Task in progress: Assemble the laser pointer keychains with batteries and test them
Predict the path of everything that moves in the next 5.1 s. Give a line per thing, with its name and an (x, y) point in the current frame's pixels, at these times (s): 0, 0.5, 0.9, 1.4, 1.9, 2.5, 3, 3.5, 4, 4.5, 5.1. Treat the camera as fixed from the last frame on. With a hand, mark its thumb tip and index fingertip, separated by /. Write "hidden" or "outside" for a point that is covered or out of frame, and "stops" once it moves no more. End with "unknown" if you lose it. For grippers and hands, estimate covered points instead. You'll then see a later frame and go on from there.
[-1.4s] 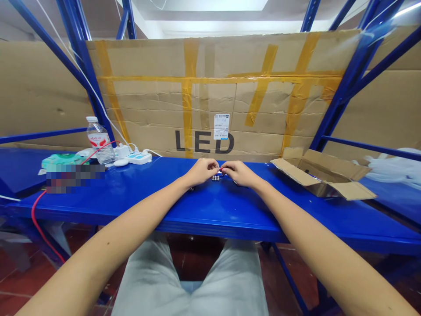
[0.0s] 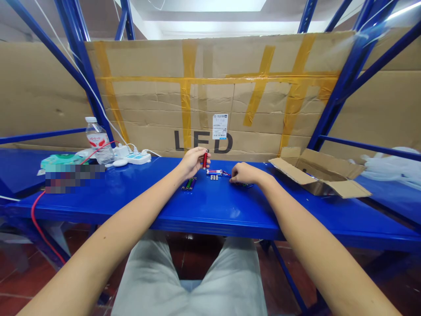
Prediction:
red laser pointer: (205, 161) (215, 167) (223, 172) (220, 163) (221, 166) hidden hidden (218, 165) (221, 161) stops
red keychain end cap: (231, 178) (227, 175) (227, 173) (224, 168) (224, 170) (222, 171) (223, 172) (224, 173) hidden hidden hidden
left hand: (207, 151)/(206, 151) (218, 163)/(216, 162) (225, 173)/(224, 174) (220, 165)/(218, 166) (221, 166)/(218, 169) (218, 170)/(219, 156) (217, 165)/(216, 163) (217, 166)/(218, 163) (205, 146)/(214, 150) (198, 141)/(213, 150) (198, 142)/(212, 149)
right hand: (232, 182)/(234, 182) (229, 179)/(231, 181) (228, 173)/(229, 176) (220, 164)/(224, 167) (220, 164)/(227, 164) (223, 166)/(225, 167) (225, 163)/(226, 165) (223, 166)/(224, 173) (221, 165)/(225, 167) (222, 164)/(227, 170) (223, 164)/(228, 170)

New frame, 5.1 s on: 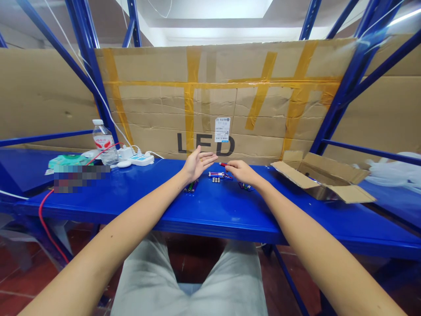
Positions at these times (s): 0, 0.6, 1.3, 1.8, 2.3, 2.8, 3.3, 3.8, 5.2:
left hand: (200, 145)/(215, 151) (201, 144)/(216, 152) (201, 145)/(217, 153) (201, 145)/(217, 153) (210, 150)/(216, 154) (212, 160)/(213, 152) (199, 144)/(215, 151) (199, 144)/(215, 151) (220, 169)/(220, 167)

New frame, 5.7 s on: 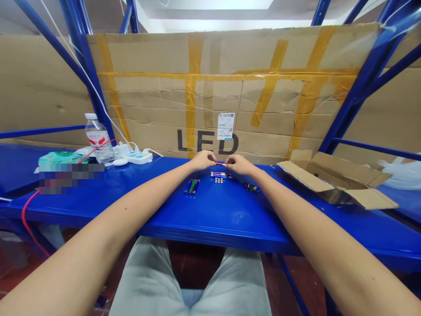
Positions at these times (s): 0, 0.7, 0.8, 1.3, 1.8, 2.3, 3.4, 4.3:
red laser pointer: (220, 163) (218, 170) (219, 170) (219, 171) (219, 172) hidden (225, 175) (225, 175)
blue-purple laser pointer: (197, 186) (197, 186) (197, 186) (197, 186) (197, 186) (197, 186) (236, 171) (231, 175)
left hand: (215, 165)/(216, 163) (212, 171)/(214, 169) (212, 170)/(214, 169) (214, 171)/(214, 171) (214, 171)/(215, 171) (198, 175)/(200, 176) (223, 178)/(221, 178) (211, 179)/(216, 179)
right hand: (226, 166)/(225, 166) (226, 170)/(222, 172) (226, 169)/(223, 172) (227, 171)/(224, 173) (228, 170)/(224, 171) (211, 176)/(203, 179) (238, 175)/(240, 173) (234, 180)/(235, 177)

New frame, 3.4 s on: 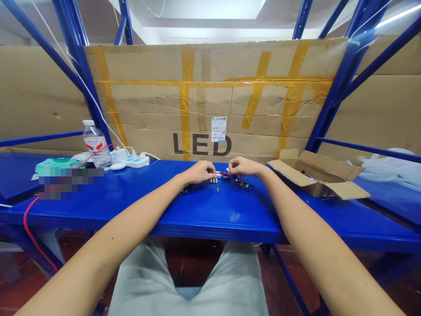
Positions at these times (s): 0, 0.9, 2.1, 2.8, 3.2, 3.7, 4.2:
blue-purple laser pointer: (229, 170) (225, 175) (222, 175) (224, 180) (223, 179) stops
left hand: (217, 177)/(215, 178) (206, 179)/(210, 179) (220, 175)/(225, 176) (207, 183)/(208, 184) (204, 184)/(203, 184) (222, 173)/(223, 177) (214, 175)/(212, 176)
right hand: (230, 175)/(233, 173) (227, 179)/(228, 176) (224, 180)/(222, 176) (227, 187)/(221, 182) (226, 185)/(221, 181) (223, 181)/(220, 178) (225, 182)/(222, 177)

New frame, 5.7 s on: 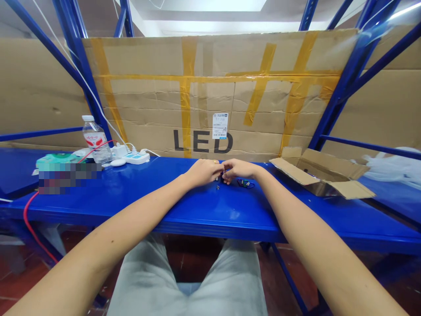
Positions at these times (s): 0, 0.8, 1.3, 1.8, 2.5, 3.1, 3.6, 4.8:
blue-purple laser pointer: (223, 173) (221, 173) (217, 164) stops
small metal pointer tip cap: (218, 187) (218, 174) hidden hidden hidden hidden hidden hidden
left hand: (221, 172)/(223, 173) (215, 177)/(217, 179) (214, 165)/(214, 167) stops
right hand: (225, 179)/(221, 175) (225, 177)/(220, 176) (218, 170)/(214, 171) (216, 166)/(218, 164) (216, 164)/(219, 162) (217, 166)/(217, 163) (214, 168)/(216, 164) (216, 164)/(215, 166)

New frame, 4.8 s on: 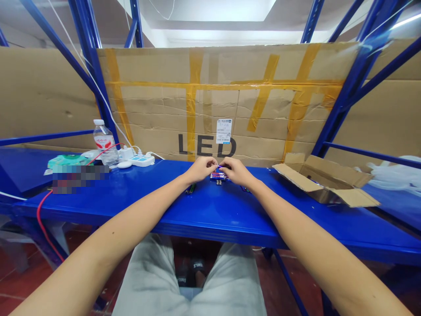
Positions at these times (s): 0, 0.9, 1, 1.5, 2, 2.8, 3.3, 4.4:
blue-purple laser pointer: (219, 166) (222, 168) (222, 168) (218, 163) (220, 164) (221, 165) (222, 166) (208, 165)
blue-purple keychain end cap: hidden hidden hidden (245, 187) (245, 187) (236, 175) (230, 168) (225, 162)
left hand: (217, 167)/(217, 169) (223, 178)/(226, 163) (223, 178)/(224, 165) (220, 172)/(219, 154) (223, 174)/(223, 155) (225, 176)/(225, 156) (224, 176)/(224, 157) (215, 161)/(214, 158)
right hand: (220, 168)/(220, 170) (218, 163)/(223, 163) (218, 165)/(223, 164) (236, 172)/(240, 172) (241, 187)/(242, 184) (231, 188)/(234, 187) (230, 169)/(224, 167) (222, 167)/(223, 165)

